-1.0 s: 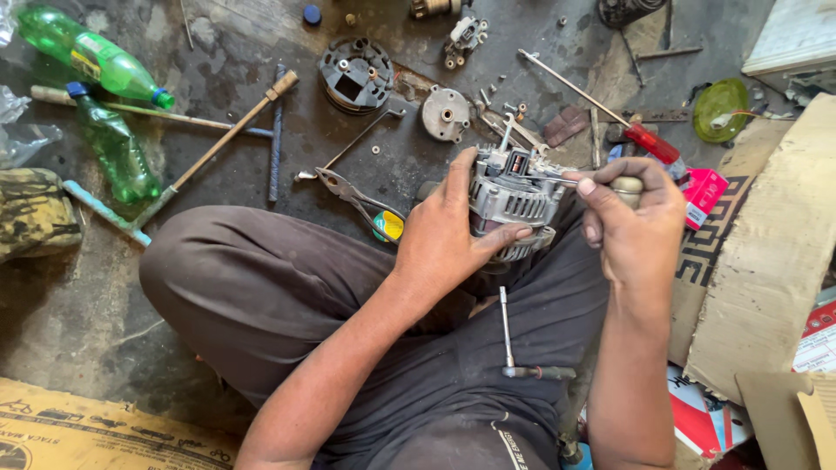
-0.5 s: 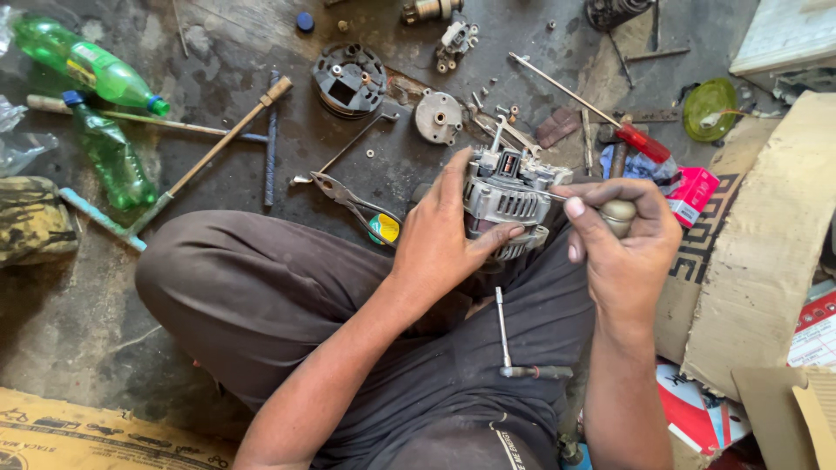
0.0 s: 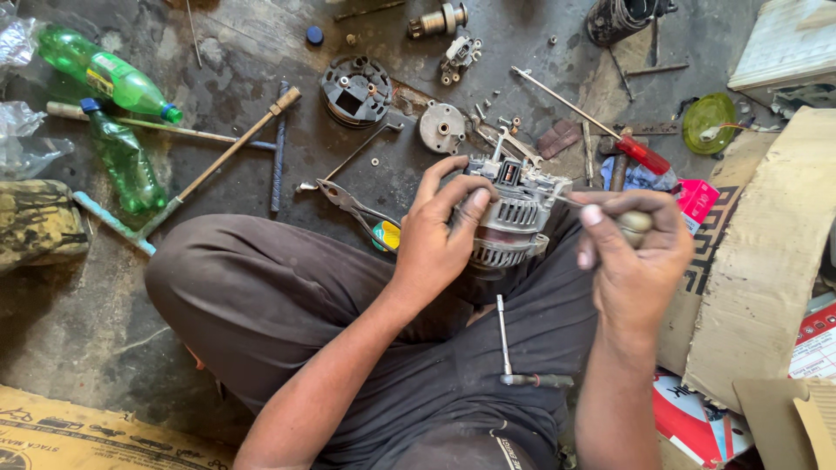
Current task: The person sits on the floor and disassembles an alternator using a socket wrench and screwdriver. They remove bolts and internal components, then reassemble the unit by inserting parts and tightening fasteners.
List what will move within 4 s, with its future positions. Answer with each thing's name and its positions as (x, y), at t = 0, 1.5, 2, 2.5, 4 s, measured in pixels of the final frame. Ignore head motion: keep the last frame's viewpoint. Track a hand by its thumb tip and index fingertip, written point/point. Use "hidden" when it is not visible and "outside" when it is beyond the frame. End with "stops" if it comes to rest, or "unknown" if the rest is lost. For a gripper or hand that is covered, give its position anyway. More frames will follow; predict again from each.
screwdriver with round olive handle: (626, 223) (582, 221) (613, 226) (584, 229) (579, 220)
left hand: (482, 193)/(481, 184) (457, 178)/(459, 181) (457, 182)/(460, 174) (462, 183)/(460, 186) (464, 186)/(462, 186)
right hand: (590, 207)/(613, 206) (552, 206)/(566, 203) (583, 210)/(606, 209) (556, 212)/(569, 211) (550, 205)/(566, 204)

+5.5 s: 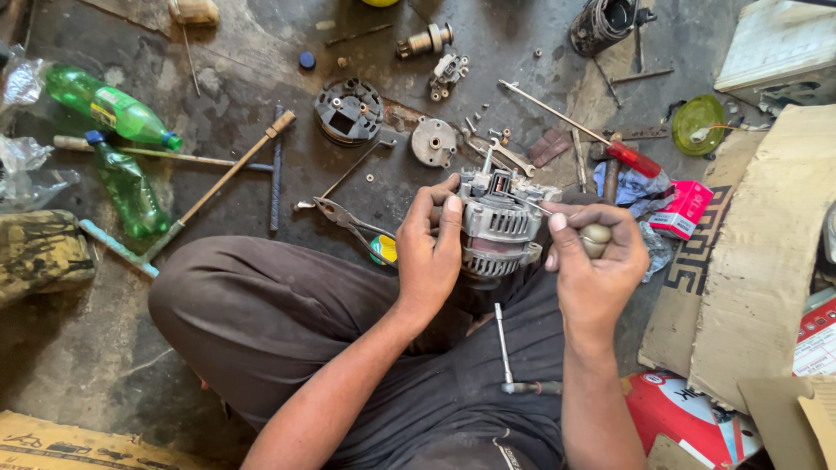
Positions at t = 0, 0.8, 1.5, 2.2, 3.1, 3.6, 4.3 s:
silver alternator: (496, 227) (493, 225) (489, 228) (487, 228) (484, 209) (497, 225) (506, 226)
screwdriver with round olive handle: (587, 235) (592, 252) (541, 223) (528, 232) hidden hidden hidden
left hand: (455, 200)/(458, 199) (437, 180)/(450, 184) (436, 181)/(448, 189) (437, 182)/(446, 188) (498, 243)/(460, 170) (490, 269)/(464, 175) (503, 282)/(470, 182)
right hand: (555, 221)/(574, 220) (562, 229)/(581, 235) (525, 218)/(526, 208) (527, 226)/(523, 206) (457, 299)/(521, 248) (499, 287)/(513, 258) (475, 286)/(555, 251)

